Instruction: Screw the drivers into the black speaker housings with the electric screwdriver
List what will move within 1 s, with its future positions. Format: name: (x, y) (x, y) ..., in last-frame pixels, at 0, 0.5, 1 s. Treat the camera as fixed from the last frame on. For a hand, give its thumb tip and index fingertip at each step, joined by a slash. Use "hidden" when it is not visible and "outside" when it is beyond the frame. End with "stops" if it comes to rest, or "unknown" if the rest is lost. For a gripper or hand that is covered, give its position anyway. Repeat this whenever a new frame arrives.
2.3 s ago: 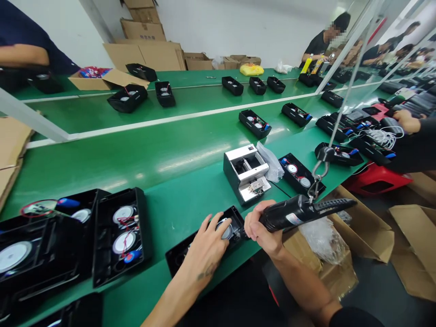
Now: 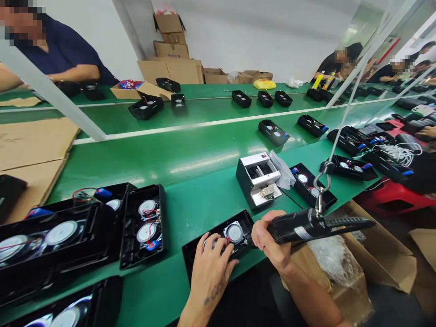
black electric screwdriver: (297, 227) (283, 229) (280, 259)
right hand: (259, 228)/(266, 220) (250, 232)/(257, 226) (237, 254)/(244, 249)

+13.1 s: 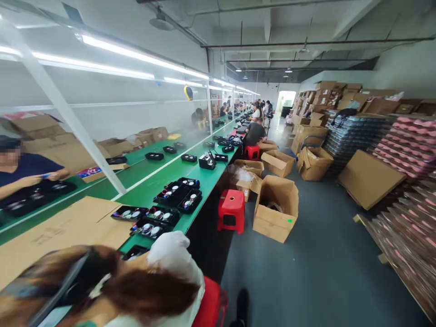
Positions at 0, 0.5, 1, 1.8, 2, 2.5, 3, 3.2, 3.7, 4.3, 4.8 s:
long metal screwdriver bit: hidden (218, 214) (208, 190) (212, 174) (213, 171) (212, 173) (212, 173) (212, 173) (211, 171) (211, 165) (211, 165)
thin metal screwdriver bit: hidden hidden hidden hidden (213, 170) (214, 168) (207, 175) (204, 178) stops

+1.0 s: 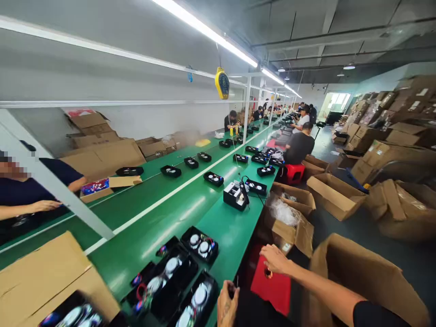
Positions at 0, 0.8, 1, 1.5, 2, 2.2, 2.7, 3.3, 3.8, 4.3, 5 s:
black electric screwdriver: hidden (249, 193) (249, 193) (253, 187) (254, 182) (253, 186) (247, 190) stops
long metal screwdriver bit: (237, 282) (245, 226) (247, 217) (246, 222) (246, 222) (246, 222) (244, 216) (246, 209) stops
thin metal screwdriver bit: hidden hidden (247, 213) (249, 209) (236, 219) (231, 223) stops
left hand: (239, 287)/(236, 289) (250, 217)/(245, 213) (247, 220)/(248, 222) (243, 224)/(239, 221) (241, 224)/(243, 226) (237, 227)/(235, 225) (243, 220)/(245, 222) (246, 212)/(247, 216) (245, 212)/(245, 215) (245, 213)/(248, 217) (246, 212)/(247, 211)
right hand: (266, 262)/(261, 259) (252, 207)/(247, 206) (251, 211)/(245, 205) (251, 205)/(250, 203) (250, 198)/(250, 196) (252, 202)/(252, 201) (247, 204)/(246, 202) (248, 208)/(246, 206) stops

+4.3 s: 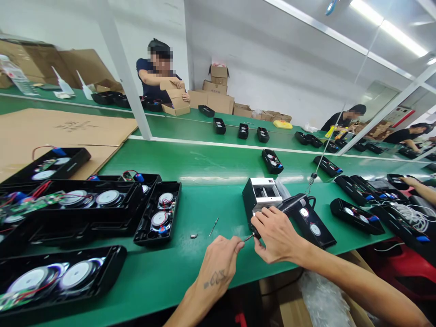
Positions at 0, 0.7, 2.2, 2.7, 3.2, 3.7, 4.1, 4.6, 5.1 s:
black electric screwdriver: (281, 211) (280, 211) hidden hidden (275, 214) (274, 212) (277, 221) (297, 218) (287, 216)
long metal screwdriver bit: (247, 239) (249, 238) hidden hidden hidden hidden hidden (255, 224) (247, 227)
thin metal screwdriver bit: (213, 227) (213, 227) (193, 150) (187, 140) hidden hidden hidden hidden hidden
small silver magnetizer ring: (193, 236) (193, 236) hidden hidden (216, 210) (208, 230) (219, 231) (231, 232) (237, 234)
left hand: (240, 243)/(241, 255) (246, 242)/(252, 242) (197, 150)/(194, 147) (193, 138)/(190, 136) (210, 146)/(209, 145) (214, 227)/(213, 225) (221, 234)/(218, 228) (233, 232)/(231, 233) (243, 237)/(241, 235)

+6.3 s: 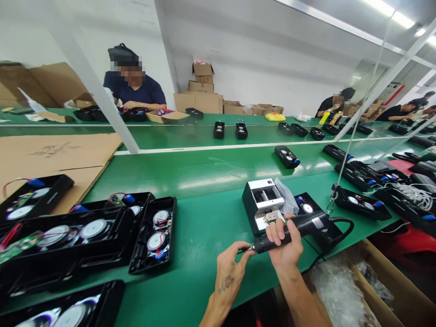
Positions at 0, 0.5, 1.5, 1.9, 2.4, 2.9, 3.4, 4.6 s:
black electric screwdriver: (290, 231) (295, 214) (287, 213) (287, 213) (287, 213) (287, 213) (287, 213) (290, 208)
black speaker housing with drivers and blue battery: (155, 234) (153, 238) (200, 251) (209, 254) (208, 254) (210, 255) (210, 242) (210, 254)
left hand: (253, 249)/(251, 246) (153, 269)/(162, 255) (176, 279)/(180, 260) (190, 288)/(194, 270) (194, 283)/(197, 277) (196, 286)/(204, 278) (201, 262)/(192, 263) (201, 274)/(201, 276)
right hand: (286, 220)/(284, 219) (283, 224)/(304, 213) (210, 264)/(209, 256) (215, 267)/(211, 271) (219, 270)/(217, 274) (220, 279)/(214, 282) (206, 261)/(203, 253) (281, 222)/(296, 212)

